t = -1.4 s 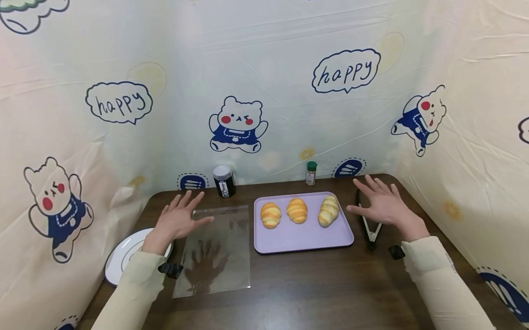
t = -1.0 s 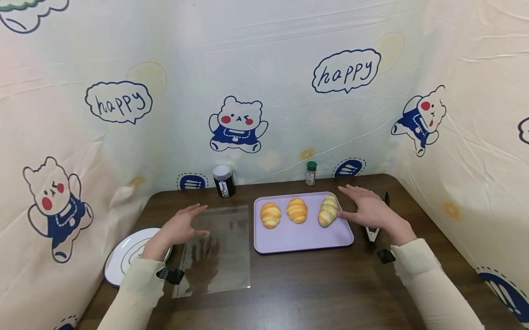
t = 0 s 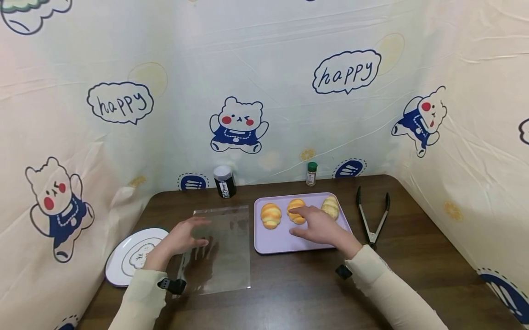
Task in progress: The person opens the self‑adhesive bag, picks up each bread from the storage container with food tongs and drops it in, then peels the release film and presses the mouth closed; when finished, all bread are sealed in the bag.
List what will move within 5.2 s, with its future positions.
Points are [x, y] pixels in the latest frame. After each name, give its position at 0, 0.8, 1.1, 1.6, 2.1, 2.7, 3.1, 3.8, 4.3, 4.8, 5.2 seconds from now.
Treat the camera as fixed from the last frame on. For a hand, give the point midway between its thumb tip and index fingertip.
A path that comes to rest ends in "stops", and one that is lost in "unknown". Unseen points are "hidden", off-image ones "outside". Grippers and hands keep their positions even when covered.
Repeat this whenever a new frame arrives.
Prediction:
clear self-adhesive plastic bag: [217, 250] [217, 250] [217, 250] [217, 250] [220, 252] [221, 254] [223, 252] [217, 253] [218, 253] [228, 249] [238, 248]
left hand: [201, 232] [198, 237] [198, 238] [195, 238] [193, 242] [194, 243] [194, 244] [191, 234] [197, 229] [213, 224] [222, 225]
right hand: [282, 222] [255, 233] [249, 237] [242, 242] [240, 252] [239, 254] [241, 254] [249, 239] [264, 229] [271, 219] [269, 218]

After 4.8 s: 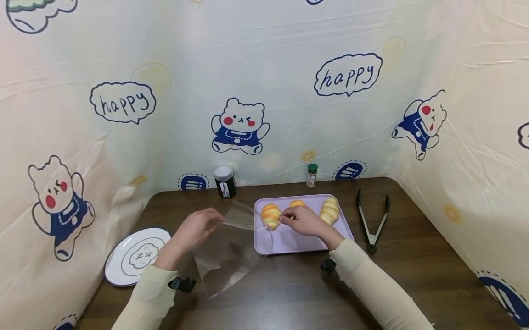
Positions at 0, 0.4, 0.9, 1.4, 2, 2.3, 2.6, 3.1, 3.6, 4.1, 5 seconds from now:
clear self-adhesive plastic bag: [229, 249] [239, 248] [239, 249] [240, 251] [244, 262] [247, 257] [243, 253] [234, 239] [231, 235] [231, 238] [231, 240]
left hand: [213, 224] [223, 226] [228, 226] [230, 227] [236, 226] [248, 228] [255, 230] [252, 229] [241, 228] stops
right hand: [272, 220] [269, 219] [265, 226] [268, 231] [267, 227] [264, 226] [262, 226] [262, 225] [267, 223] stops

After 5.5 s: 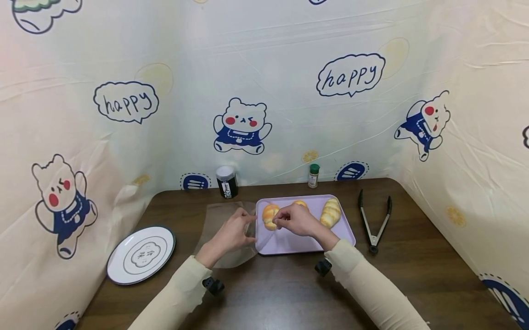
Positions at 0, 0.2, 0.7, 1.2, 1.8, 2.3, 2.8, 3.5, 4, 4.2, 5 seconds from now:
clear self-adhesive plastic bag: [231, 235] [230, 239] [231, 246] [229, 249] stops
black-tipped metal food tongs: [375, 223] [375, 223] [375, 223] [375, 223] [375, 223] [375, 223] [374, 222] [372, 220] [372, 219] [372, 218] [375, 211]
right hand: [267, 223] [267, 222] [267, 223] [285, 215] [327, 209] [354, 217] [366, 220] [365, 215] [370, 226] [373, 226] [375, 215]

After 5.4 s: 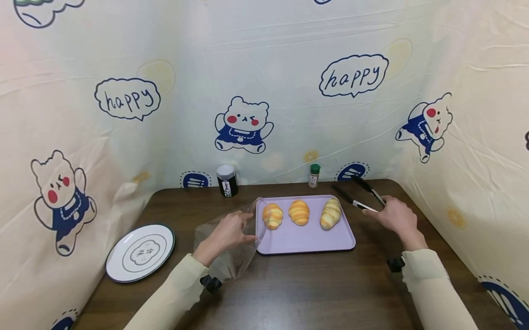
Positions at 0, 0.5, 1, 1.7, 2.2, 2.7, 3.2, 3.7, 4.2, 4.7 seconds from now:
clear self-adhesive plastic bag: [228, 249] [228, 249] [228, 248] [227, 249] [227, 250] [227, 249] [224, 247] [224, 248] [223, 245] [223, 232]
black-tipped metal food tongs: [369, 202] [338, 204] [315, 212] [302, 217] [303, 217] [306, 213] [310, 206] [303, 210] [298, 219] [298, 223]
small orange-striped bread roll: [273, 216] [273, 216] [273, 216] [273, 216] [274, 216] [275, 210] [275, 200] [265, 204] [260, 222] [263, 226]
right hand: [367, 206] [337, 209] [315, 214] [301, 219] [301, 220] [305, 216] [312, 211] [305, 213] [301, 221] [300, 224]

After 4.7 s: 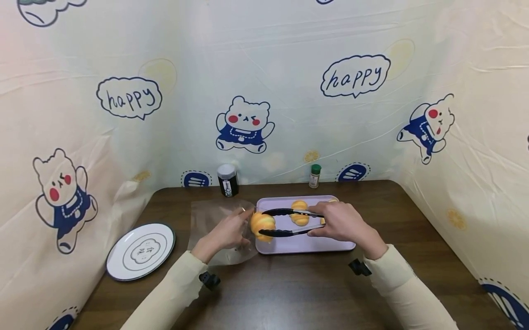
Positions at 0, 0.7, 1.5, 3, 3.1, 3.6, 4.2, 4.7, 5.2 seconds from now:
clear self-adhesive plastic bag: [223, 232] [223, 236] [223, 234] [224, 241] [224, 241] [224, 231] [225, 234] [232, 240] [233, 239]
black-tipped metal food tongs: [298, 223] [293, 225] [289, 230] [295, 233] [295, 233] [289, 231] stops
small orange-striped bread roll: [263, 225] [260, 230] [259, 236] [259, 238] [259, 238] [256, 238] [255, 239] stops
right hand: [301, 224] [295, 227] [291, 230] [297, 235] [296, 235] [292, 233] [290, 232] [289, 232] [286, 234]

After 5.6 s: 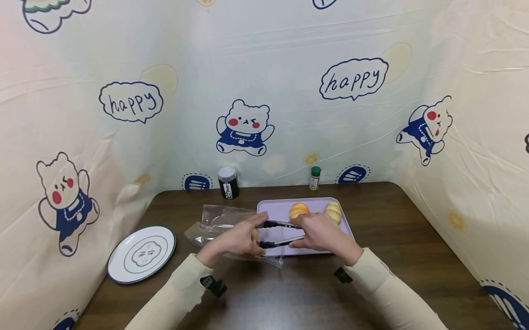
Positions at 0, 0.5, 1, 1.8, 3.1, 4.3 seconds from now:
clear self-adhesive plastic bag: [233, 234] [237, 237] [235, 237] [229, 232] [236, 247] [234, 241]
small orange-striped bread roll: [254, 239] [253, 242] [251, 243] [250, 238] [247, 243] [236, 249]

